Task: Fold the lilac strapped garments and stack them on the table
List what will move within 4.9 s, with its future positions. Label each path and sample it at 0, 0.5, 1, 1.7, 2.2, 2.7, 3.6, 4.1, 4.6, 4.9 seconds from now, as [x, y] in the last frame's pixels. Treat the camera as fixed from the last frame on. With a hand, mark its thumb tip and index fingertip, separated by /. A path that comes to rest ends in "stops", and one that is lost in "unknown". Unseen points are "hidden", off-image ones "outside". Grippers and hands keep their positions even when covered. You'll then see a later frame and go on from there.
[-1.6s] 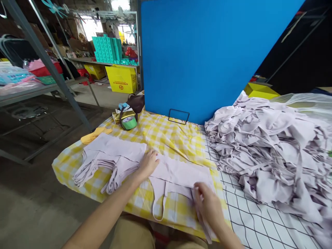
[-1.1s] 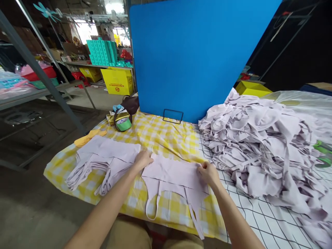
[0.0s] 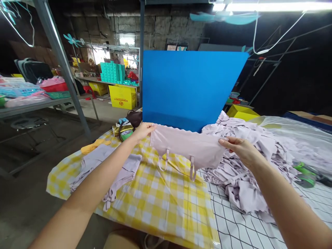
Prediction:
lilac strapped garment: [187, 147] [179, 149] [167, 210] [167, 200] [166, 185] [93, 177] [118, 162] [114, 160] stops
lilac strapped garment: hidden hidden hidden hidden hidden hidden hidden hidden [250, 138] [233, 135]
left hand: [160, 126]/[157, 132] [152, 142]/[153, 142] [130, 215]/[140, 215] [149, 175]/[146, 179] [136, 167]/[134, 173] [49, 144]/[52, 147] [102, 145]/[102, 145] unknown
right hand: [217, 140]/[220, 145] [209, 158]/[210, 162] [203, 231]/[201, 237] [193, 187]/[198, 193] [193, 183]/[199, 189] [131, 168]/[137, 175] [141, 156]/[141, 158] [169, 159]/[167, 152] [252, 135]/[254, 134] [242, 130]/[244, 138]

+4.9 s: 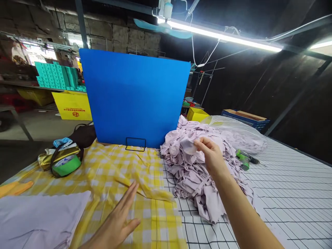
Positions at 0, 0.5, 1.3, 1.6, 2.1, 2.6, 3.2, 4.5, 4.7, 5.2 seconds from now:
lilac strapped garment: [189, 147] [152, 210] [143, 221] [148, 211] [154, 212] [142, 239] [142, 245] [144, 241] [143, 241] [141, 248]
left hand: [135, 217]/[136, 186] [144, 209]/[146, 213] [126, 207]/[129, 206] [114, 205]/[121, 199] [105, 203]/[113, 193] outside/[105, 224] [123, 232]/[122, 227] outside outside [115, 240]/[118, 242]
right hand: [195, 140]/[198, 148] [169, 172]/[171, 178] [145, 193]/[147, 199] [152, 184]/[157, 190] [184, 185]/[186, 190] [179, 240]/outside [157, 214]/[155, 217] [161, 205]/[160, 205] [175, 228]/[165, 225] outside

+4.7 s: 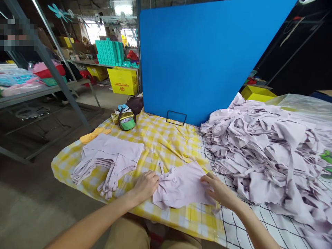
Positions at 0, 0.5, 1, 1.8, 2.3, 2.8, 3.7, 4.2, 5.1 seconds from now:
lilac strapped garment: [183, 186] [188, 186] [198, 204] [227, 193] [213, 191] [210, 216] [177, 170] [176, 175] [200, 220]
left hand: [158, 183]/[158, 186] [171, 173]/[170, 176] [181, 175]/[181, 176] [150, 159]/[150, 160] [142, 148]/[137, 148] [137, 166]/[130, 167] [150, 170]/[152, 173] [171, 167]/[165, 171] [198, 204]/[211, 202]
right hand: [210, 189]/[200, 184] [177, 208]/[175, 222] [209, 181]/[217, 197] outside/[327, 194] outside/[329, 204] [295, 197]/[320, 213] [206, 183]/[202, 185] [190, 169]/[188, 166] [208, 201]/[212, 203]

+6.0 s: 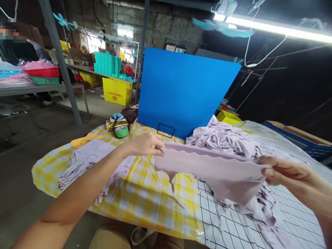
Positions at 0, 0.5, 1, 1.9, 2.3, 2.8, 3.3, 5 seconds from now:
lilac strapped garment: [210, 172] [209, 172] [177, 197] [165, 191] [164, 191] [163, 191] [167, 182] [163, 181]
left hand: [164, 154]/[161, 156] [150, 142]/[152, 146] [144, 166]/[147, 163] [142, 168]/[147, 158] [145, 178]/[148, 167] [143, 171]/[142, 171] [154, 178]/[158, 166] [179, 210]/[184, 195]

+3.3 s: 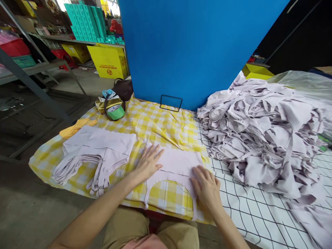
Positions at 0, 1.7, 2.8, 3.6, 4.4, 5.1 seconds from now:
lilac strapped garment: [175, 167] [169, 169] [170, 168] [167, 163] stops
left hand: [159, 163]/[162, 150] [190, 197]/[196, 179] [201, 185]/[199, 188] [185, 171]/[185, 171] stops
right hand: [196, 176]/[195, 168] outside [218, 193]/[210, 192] [193, 173]/[189, 174] [192, 172]/[188, 174] [188, 169]/[185, 170]

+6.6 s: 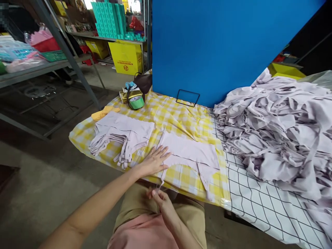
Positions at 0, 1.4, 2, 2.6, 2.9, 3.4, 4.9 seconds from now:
left hand: [167, 167]/[172, 153] [167, 172]/[166, 175] [165, 195]/[178, 189] [173, 172]/[177, 169] [174, 171]/[178, 168] [175, 155]/[175, 153] [175, 149]/[175, 152]
right hand: [153, 191]/[151, 198] [164, 201]/[161, 215] [168, 194]/[158, 204] [177, 170]/[173, 160] [179, 166]/[173, 165] [182, 151]/[182, 158] [182, 151]/[177, 151]

